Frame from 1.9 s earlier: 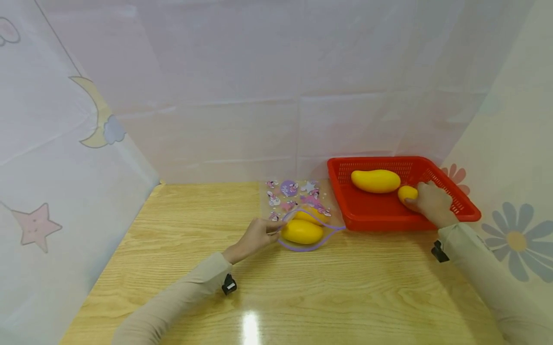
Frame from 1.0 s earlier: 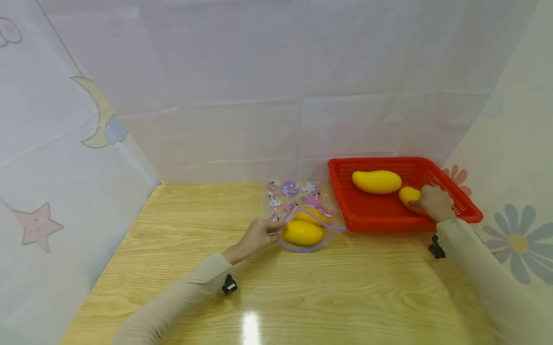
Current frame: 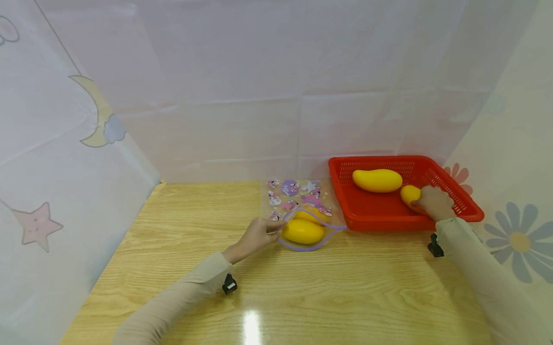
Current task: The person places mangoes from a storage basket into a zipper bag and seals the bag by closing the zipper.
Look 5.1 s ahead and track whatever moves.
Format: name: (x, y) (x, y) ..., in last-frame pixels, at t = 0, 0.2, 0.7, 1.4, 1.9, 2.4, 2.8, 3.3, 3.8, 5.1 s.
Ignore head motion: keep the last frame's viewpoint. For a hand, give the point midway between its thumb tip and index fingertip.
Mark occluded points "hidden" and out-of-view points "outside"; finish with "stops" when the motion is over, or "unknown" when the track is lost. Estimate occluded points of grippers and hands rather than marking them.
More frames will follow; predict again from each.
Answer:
yellow mango: (412, 196) (412, 197) (412, 197) (413, 198) (415, 196) (416, 194) (416, 193) (414, 192) (413, 189) (407, 186)
right hand: (425, 203) (424, 204) (424, 202) (423, 202) (424, 200) (427, 199) (428, 198) (426, 198) (425, 196) (416, 188)

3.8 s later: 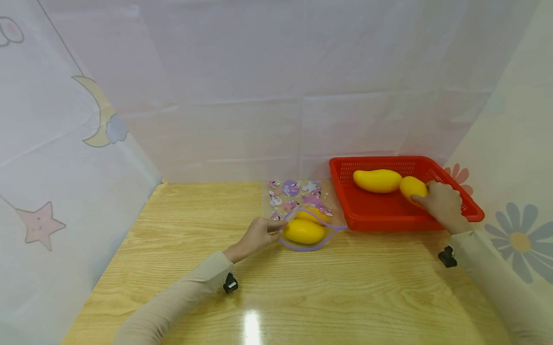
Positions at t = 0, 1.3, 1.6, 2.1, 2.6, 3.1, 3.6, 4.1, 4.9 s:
yellow mango: (414, 190) (407, 187) (403, 186) (398, 186) (392, 185) (386, 185) (381, 186) (377, 188) (368, 190)
right hand: (426, 196) (417, 188) (413, 189) (408, 189) (403, 188) (398, 189) (394, 189) (389, 190) (381, 193)

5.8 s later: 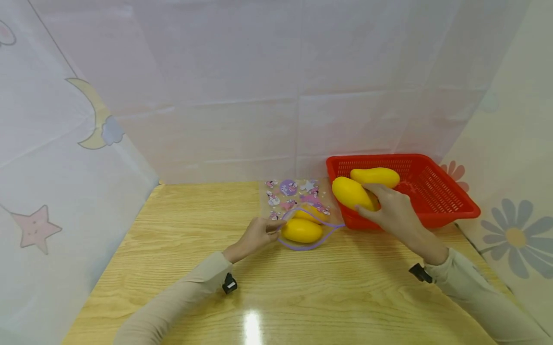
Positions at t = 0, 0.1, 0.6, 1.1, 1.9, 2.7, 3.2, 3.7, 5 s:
yellow mango: (353, 195) (352, 196) (347, 200) (338, 207) (327, 216) (317, 227) (315, 234) (310, 241) (302, 239)
right hand: (366, 198) (364, 198) (359, 203) (350, 210) (341, 219) (331, 228) (326, 236) (321, 243) (314, 240)

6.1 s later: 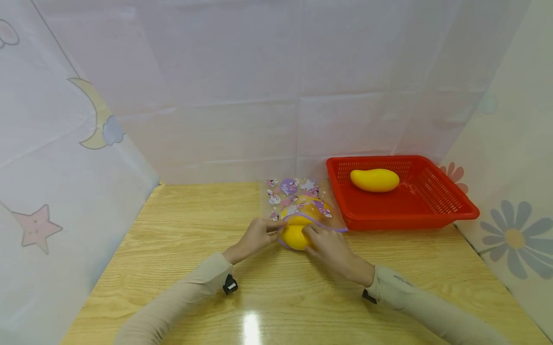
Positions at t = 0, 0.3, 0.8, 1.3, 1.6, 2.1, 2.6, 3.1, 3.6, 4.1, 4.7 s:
right hand: (310, 243) (310, 243) (315, 240) (317, 244) (315, 244) (317, 241) (321, 234) (323, 231) (327, 227) (338, 215) (356, 194)

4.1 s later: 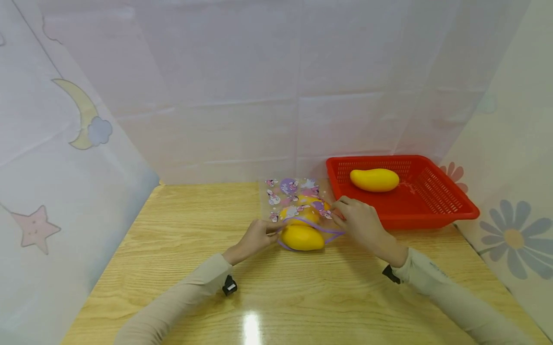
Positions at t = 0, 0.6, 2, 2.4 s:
right hand: (338, 215) (355, 194) (370, 174) (372, 170)

